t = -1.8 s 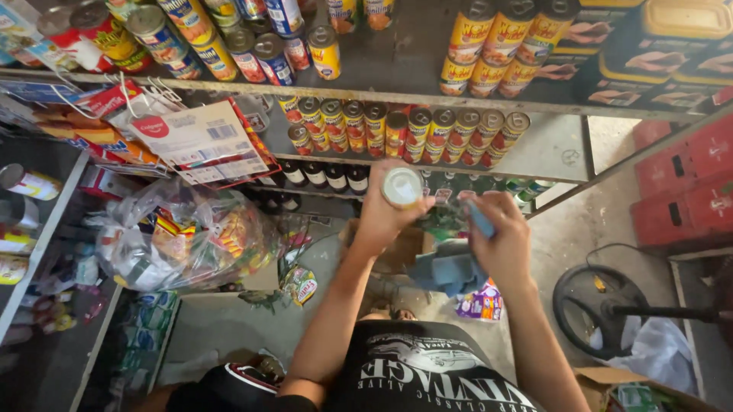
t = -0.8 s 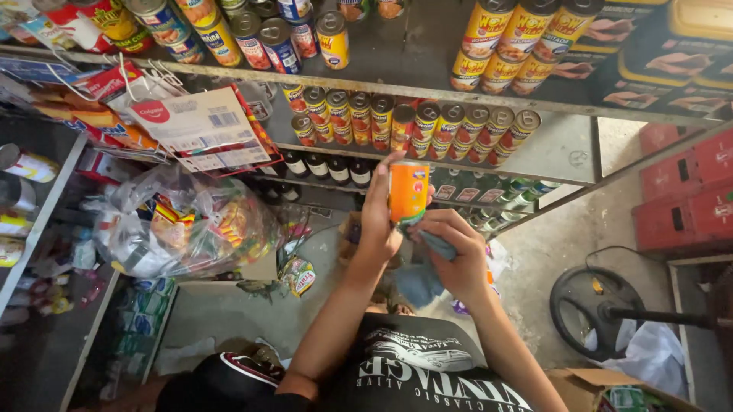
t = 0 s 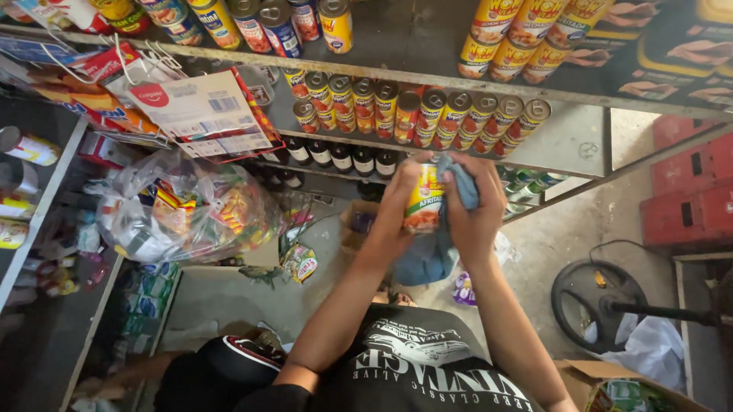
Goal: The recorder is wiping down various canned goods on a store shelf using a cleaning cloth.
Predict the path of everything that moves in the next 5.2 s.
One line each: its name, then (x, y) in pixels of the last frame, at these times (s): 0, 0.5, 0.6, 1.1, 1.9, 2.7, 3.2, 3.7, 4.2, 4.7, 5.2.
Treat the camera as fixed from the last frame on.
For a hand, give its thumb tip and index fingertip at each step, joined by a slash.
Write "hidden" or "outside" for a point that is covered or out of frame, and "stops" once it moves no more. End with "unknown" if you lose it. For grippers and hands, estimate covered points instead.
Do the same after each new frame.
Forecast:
yellow can with green label band: (424, 199) (413, 184) (413, 181) (406, 176) (424, 187) (418, 132) (444, 35) (451, 40) (457, 38) (458, 48) (458, 48)
blue cleaning cloth: (435, 238) (430, 229) (426, 223) (473, 217) (441, 225) (450, 224) (436, 131) (449, 182) (447, 170) (469, 189) (457, 188)
left hand: (397, 165)/(427, 159) (383, 154)/(419, 155) (391, 163)/(426, 167) (373, 153)/(410, 139) (435, 203)/(440, 167) (415, 132)/(418, 106) (456, 52)/outside (455, 61)/(448, 10) (464, 60)/(448, 27) (451, 89)/(433, 51) (428, 117)/(420, 63)
right hand: (444, 178)/(451, 165) (429, 200)/(438, 191) (424, 197)/(427, 187) (488, 187)/(494, 182) (449, 209)/(443, 190) (432, 171)/(445, 142) (441, 80)/(460, 51) (435, 112)/(459, 64) (444, 122)/(464, 66) (458, 130)/(469, 65) (437, 131)/(461, 68)

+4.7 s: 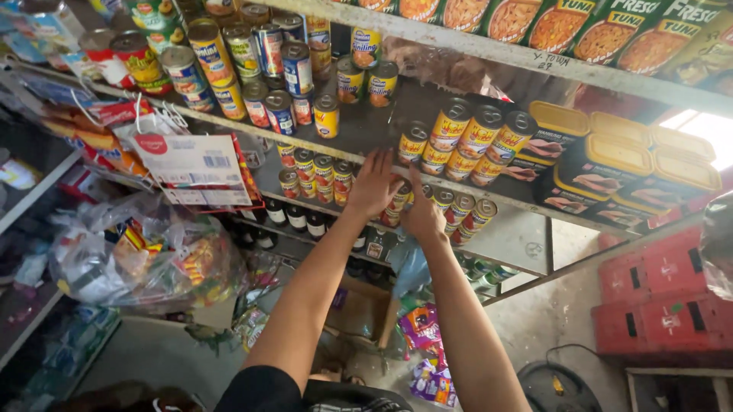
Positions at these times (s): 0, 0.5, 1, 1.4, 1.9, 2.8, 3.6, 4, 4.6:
yellow can with pink label band: (326, 116) (326, 116) (326, 116) (326, 116) (315, 115) (343, 245) (407, 275) (400, 276) (369, 264)
blue cleaning cloth: (409, 265) (400, 263) (366, 227) (326, 184) (314, 184) (351, 293) (406, 335) (399, 328) (362, 323)
left hand: (402, 180)/(388, 149) (383, 199)/(379, 156) (360, 191)/(356, 152) (329, 155)/(316, 132) (314, 144)/(311, 131) (342, 223)/(369, 213) (394, 250)/(406, 245) (390, 254)/(402, 246) (356, 239)/(380, 224)
right hand: (404, 213)/(416, 164) (388, 211)/(411, 165) (364, 176)/(365, 165) (324, 131)/(356, 107) (308, 126)/(330, 122) (355, 243)/(378, 207) (414, 316)/(414, 299) (405, 316)/(406, 296) (374, 296)/(380, 279)

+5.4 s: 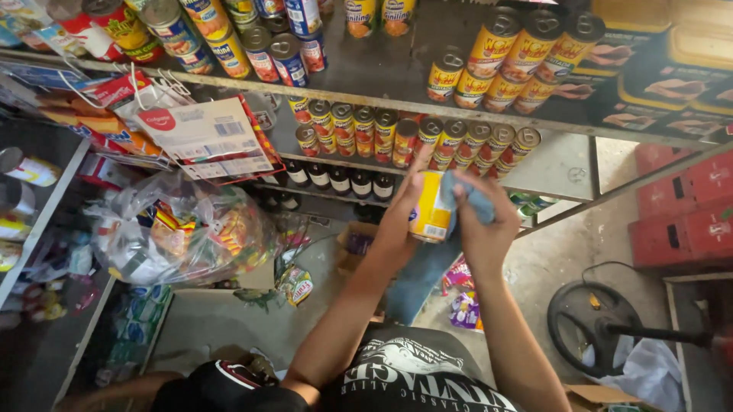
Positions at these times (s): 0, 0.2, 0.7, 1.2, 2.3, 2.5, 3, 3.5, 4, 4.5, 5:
yellow can with pink label band: (433, 206) (424, 197) (428, 199) (436, 205) (444, 217) (449, 218) (443, 223) stops
blue cleaning cloth: (429, 260) (422, 256) (433, 255) (440, 247) (452, 255) (460, 255) (461, 250) (456, 258) (457, 254) (455, 259) (462, 259)
left hand: (419, 177)/(430, 149) (405, 172)/(422, 151) (411, 176)/(421, 154) (424, 184)/(433, 172) (420, 189)/(448, 177) (425, 189)/(457, 181) (423, 195)/(451, 184) (429, 194)/(452, 186) (422, 192)/(454, 184) (424, 194)/(441, 174) (420, 196)/(444, 187)
right hand: (456, 192)/(459, 178) (429, 239)/(432, 225) (437, 236)/(438, 222) (446, 235)/(447, 217) (445, 257)/(445, 239) (463, 224)/(464, 210) (468, 218)/(467, 203) (462, 220)/(464, 203) (466, 227)/(465, 203) (461, 233)/(460, 214) (464, 236)/(458, 218)

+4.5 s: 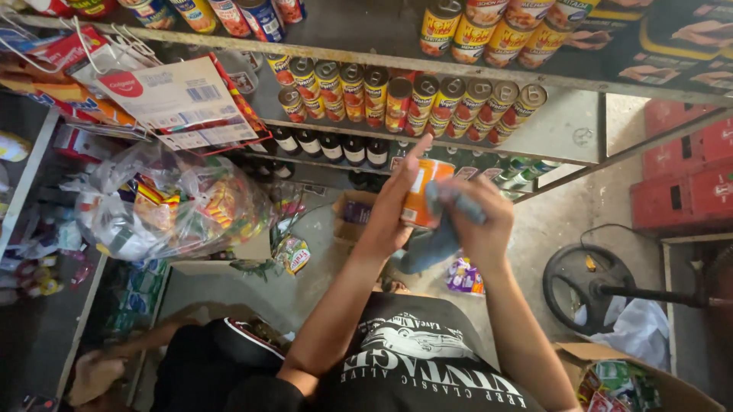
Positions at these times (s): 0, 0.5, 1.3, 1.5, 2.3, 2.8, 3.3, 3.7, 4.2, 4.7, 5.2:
yellow can with pink label band: (426, 193) (426, 196) (411, 192) (418, 198) (422, 191) (427, 196) (422, 192) (415, 189) (419, 187) (424, 194) (426, 199)
blue cleaning cloth: (441, 232) (447, 233) (420, 240) (431, 237) (428, 237) (431, 243) (434, 232) (441, 224) (423, 230) (462, 239) (436, 220)
left hand: (407, 162)/(426, 140) (403, 166)/(430, 154) (385, 163)/(412, 141) (391, 167)/(416, 146) (397, 165)/(432, 152) (423, 177)/(447, 157) (413, 178)/(424, 159) (434, 214)/(404, 170) (427, 212)/(407, 164) (446, 202)/(430, 169) (432, 198)/(442, 171)
right hand: (448, 204)/(446, 184) (450, 207)/(443, 189) (423, 227)/(420, 208) (429, 205)/(429, 189) (433, 224)/(432, 205) (441, 213)/(443, 193) (444, 203)/(443, 188) (434, 200)/(437, 184) (425, 227)/(413, 200) (461, 212)/(463, 191) (440, 223)/(431, 185)

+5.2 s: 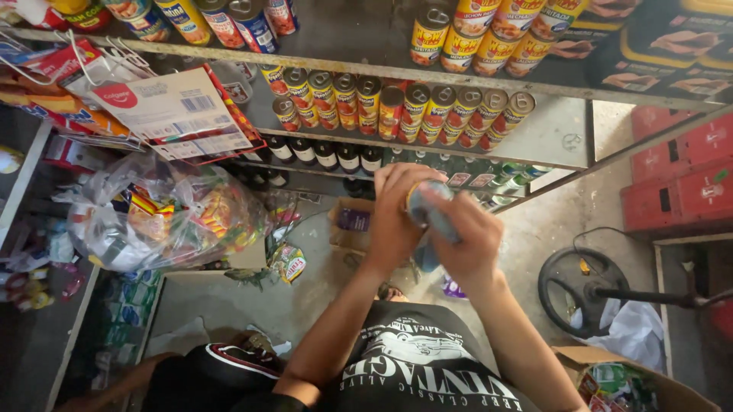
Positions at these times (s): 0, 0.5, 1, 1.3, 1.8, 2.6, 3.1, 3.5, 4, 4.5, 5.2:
yellow can with pink label band: (423, 201) (420, 195) (412, 192) (409, 196) (410, 194) (398, 186) (397, 190) (391, 189) (396, 190) (399, 194) (407, 197)
blue cleaning cloth: (433, 222) (426, 207) (418, 225) (435, 245) (425, 237) (422, 233) (418, 241) (420, 240) (422, 233) (420, 247) (420, 234)
left hand: (428, 201)/(438, 174) (439, 198)/(439, 175) (426, 195)/(428, 173) (424, 211)/(422, 176) (421, 206)/(425, 175) (414, 203)/(411, 168) (415, 203)/(412, 173) (408, 209)/(404, 174) (412, 206)/(410, 174) (415, 203)/(412, 176) (422, 204)/(424, 180)
right hand: (437, 226)/(427, 187) (435, 216)/(421, 184) (415, 227)/(404, 194) (439, 212)/(431, 178) (434, 209)/(426, 172) (424, 214)/(413, 181) (427, 212)/(413, 180) (425, 217)/(408, 186) (419, 209)/(414, 175) (424, 207)/(416, 177) (416, 240)/(401, 207)

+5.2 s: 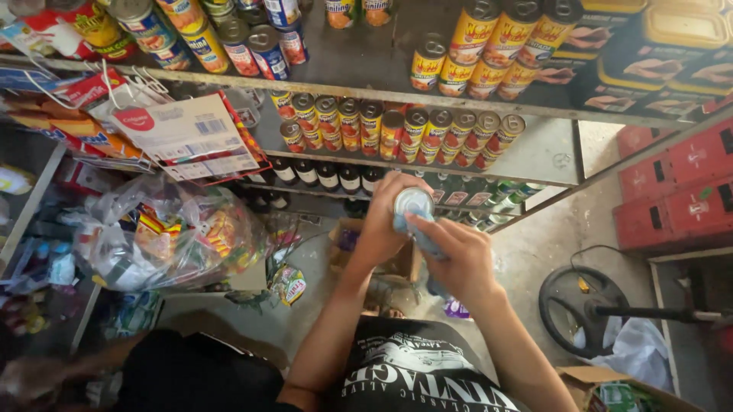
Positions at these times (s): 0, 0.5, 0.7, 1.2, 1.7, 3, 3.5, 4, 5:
yellow can with pink label band: (412, 207) (409, 200) (414, 198) (426, 203) (428, 203) (423, 208) (424, 203) (412, 195) (405, 187)
blue cleaning cloth: (426, 243) (431, 256) (461, 254) (445, 230) (442, 243) (424, 260) (416, 249) (415, 247) (428, 232)
left hand: (427, 214)/(429, 191) (426, 213)/(415, 181) (429, 208)/(412, 173) (407, 181)/(440, 182) (419, 178)/(436, 165) (399, 175)/(418, 165) (397, 176)/(422, 163) (392, 169)/(414, 157) (381, 167)/(416, 169)
right hand: (421, 248)/(407, 217) (449, 238)/(435, 210) (471, 206)/(474, 188) (453, 200)/(453, 184) (456, 191)/(459, 178) (430, 255)/(428, 235) (417, 243)/(416, 225) (420, 236)/(417, 223) (422, 232)/(418, 212)

